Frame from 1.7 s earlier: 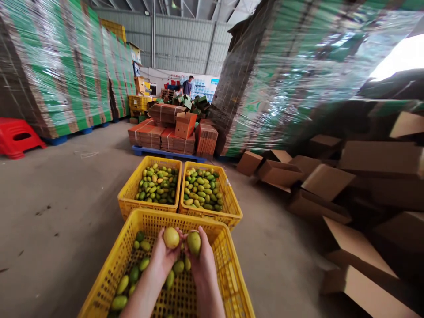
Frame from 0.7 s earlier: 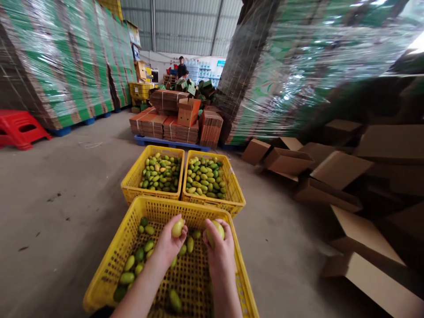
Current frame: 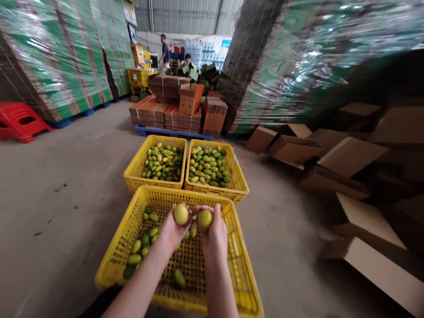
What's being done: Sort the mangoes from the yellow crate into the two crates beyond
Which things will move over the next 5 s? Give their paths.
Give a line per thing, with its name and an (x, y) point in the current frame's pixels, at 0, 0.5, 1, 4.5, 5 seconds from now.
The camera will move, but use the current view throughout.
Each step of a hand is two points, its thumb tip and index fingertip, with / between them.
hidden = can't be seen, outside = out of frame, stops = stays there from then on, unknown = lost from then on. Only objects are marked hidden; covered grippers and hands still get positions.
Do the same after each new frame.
round yellow mango: (181, 214) (173, 210) (169, 210) hidden hidden
left hand: (178, 205)/(182, 204) (171, 202)/(177, 203) (164, 203)/(169, 195) (162, 208)/(164, 210) (142, 230)/(143, 230)
right hand: (210, 202)/(201, 207) (204, 205)/(199, 203) (204, 208)/(202, 202) (185, 315)/(179, 304) (188, 271)/(190, 270)

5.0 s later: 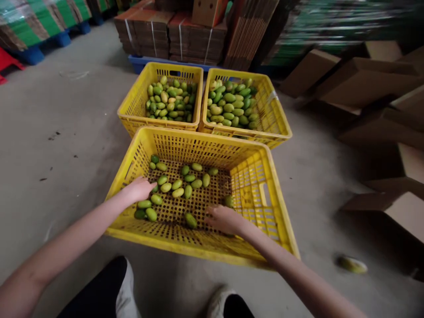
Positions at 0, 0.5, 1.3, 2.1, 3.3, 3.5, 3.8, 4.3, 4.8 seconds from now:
oblong yellow mango: (178, 193) (178, 193) (178, 193) (182, 187) (194, 170) (198, 178) (196, 171) (198, 175) (195, 176)
green mango: (188, 191) (188, 191) (195, 201) (216, 170) (211, 178) (214, 176) (213, 175) (211, 177) (208, 177)
left hand: (150, 180)/(152, 179) (157, 183)/(159, 181) (160, 201)/(167, 201) (181, 193)/(181, 188) (196, 177)/(192, 164) (202, 187)/(197, 174) (199, 180)/(195, 166) (201, 185)/(196, 170) (197, 173)/(195, 176)
right hand: (206, 219)/(207, 217) (192, 197)/(186, 193) (201, 203)/(193, 197) (217, 174)/(212, 170) (202, 184)/(208, 172) (205, 182)/(210, 170) (206, 182)/(209, 169) (205, 187)/(211, 171) (210, 180)/(208, 166)

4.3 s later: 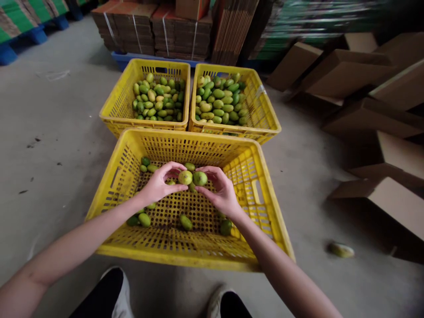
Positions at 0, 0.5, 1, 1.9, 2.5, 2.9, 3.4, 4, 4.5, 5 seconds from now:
oblong yellow mango: (185, 178) (183, 178) (184, 171) (185, 171) (182, 165) (176, 165) (178, 169) (177, 170) (176, 173) (174, 172)
green mango: (200, 178) (196, 178) (196, 179) (197, 178) (197, 172) (206, 176) (204, 174) (207, 177) (209, 182) (204, 183)
left hand: (189, 188)/(184, 171) (185, 175)/(184, 177) (185, 177)/(185, 164) (184, 176)/(187, 164) (183, 169)/(185, 159) (183, 153)/(181, 160) (177, 162)/(184, 163) (177, 157)/(186, 164) (182, 159)/(186, 170) (176, 158)/(183, 164)
right hand: (194, 189)/(200, 171) (199, 182)/(197, 167) (192, 189)/(198, 171) (193, 188)/(198, 171) (198, 177)/(200, 161) (202, 167)/(204, 169) (210, 161)/(198, 168) (211, 161)/(203, 172) (205, 165)/(205, 174) (206, 164)/(197, 172)

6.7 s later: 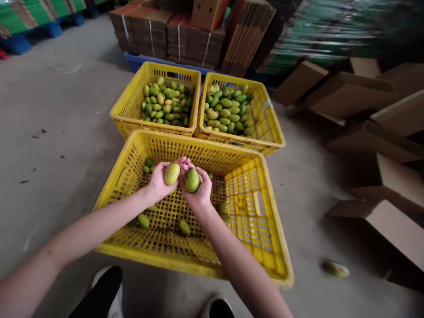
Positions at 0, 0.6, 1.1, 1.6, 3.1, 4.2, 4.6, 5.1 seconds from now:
oblong yellow mango: (172, 174) (172, 173) (171, 173) (171, 162) (191, 162) stops
green mango: (192, 180) (192, 179) (194, 180) (197, 173) (203, 166) (197, 169) (199, 167) (200, 165)
left hand: (172, 164)/(182, 154) (170, 159)/(181, 153) (172, 161)/(175, 159) (167, 157)/(175, 151) (188, 166)/(189, 155) (186, 163)/(183, 160) (185, 165)/(184, 160) (185, 164)/(187, 161)
right hand: (194, 167)/(191, 162) (193, 165)/(192, 163) (195, 165)/(193, 165) (202, 167)/(197, 165) (206, 171)/(205, 166) (203, 167)/(202, 167) (200, 172)/(201, 164) (202, 170)/(202, 163)

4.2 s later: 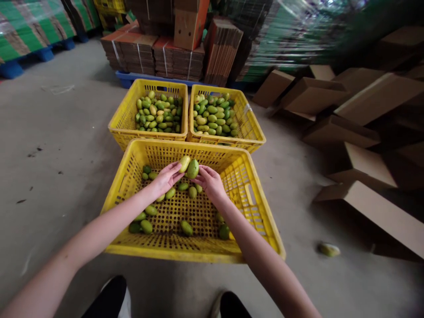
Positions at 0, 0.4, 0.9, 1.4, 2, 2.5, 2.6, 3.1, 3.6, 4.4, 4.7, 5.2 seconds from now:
oblong yellow mango: (184, 163) (184, 163) (185, 162) (185, 162) (184, 163) (166, 146) (166, 154) (187, 186) (204, 172) hidden hidden hidden
green mango: (193, 169) (194, 167) (195, 165) (197, 165) (197, 167) (184, 181) (181, 184) hidden hidden hidden hidden hidden
left hand: (182, 165)/(180, 163) (182, 167)/(180, 162) (182, 166)/(183, 163) (183, 169)/(183, 162) (180, 173)/(184, 156) (169, 148)/(166, 145) (170, 152)/(168, 151) (188, 188)/(186, 186) (208, 172)/(204, 170) (171, 211)/(173, 209) (165, 204)/(174, 202) (155, 176)/(156, 175)

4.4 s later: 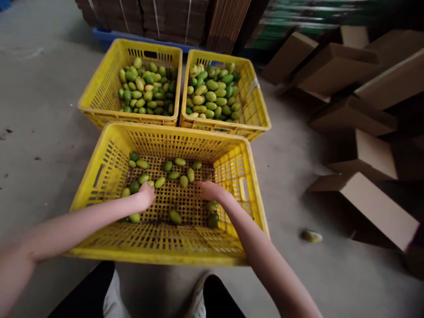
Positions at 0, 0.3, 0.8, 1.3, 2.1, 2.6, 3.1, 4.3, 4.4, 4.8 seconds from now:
yellow-green mango: (142, 163) (142, 163) (142, 163) (146, 166) (159, 158) (162, 162) (169, 175) stops
light green mango: (184, 181) (184, 181) (184, 181) (184, 181) (184, 179) (186, 171) (185, 178) stops
left hand: (160, 202)/(161, 199) (152, 195)/(162, 192) (143, 165)/(145, 163) (146, 170)/(148, 165) (161, 168)/(164, 152) (167, 174)/(164, 155) (173, 183)/(174, 169) (174, 185)/(178, 168) (175, 185)/(178, 166) (166, 166)/(174, 174)
right hand: (199, 196)/(196, 186) (197, 190)/(193, 188) (172, 256)/(168, 262) unknown

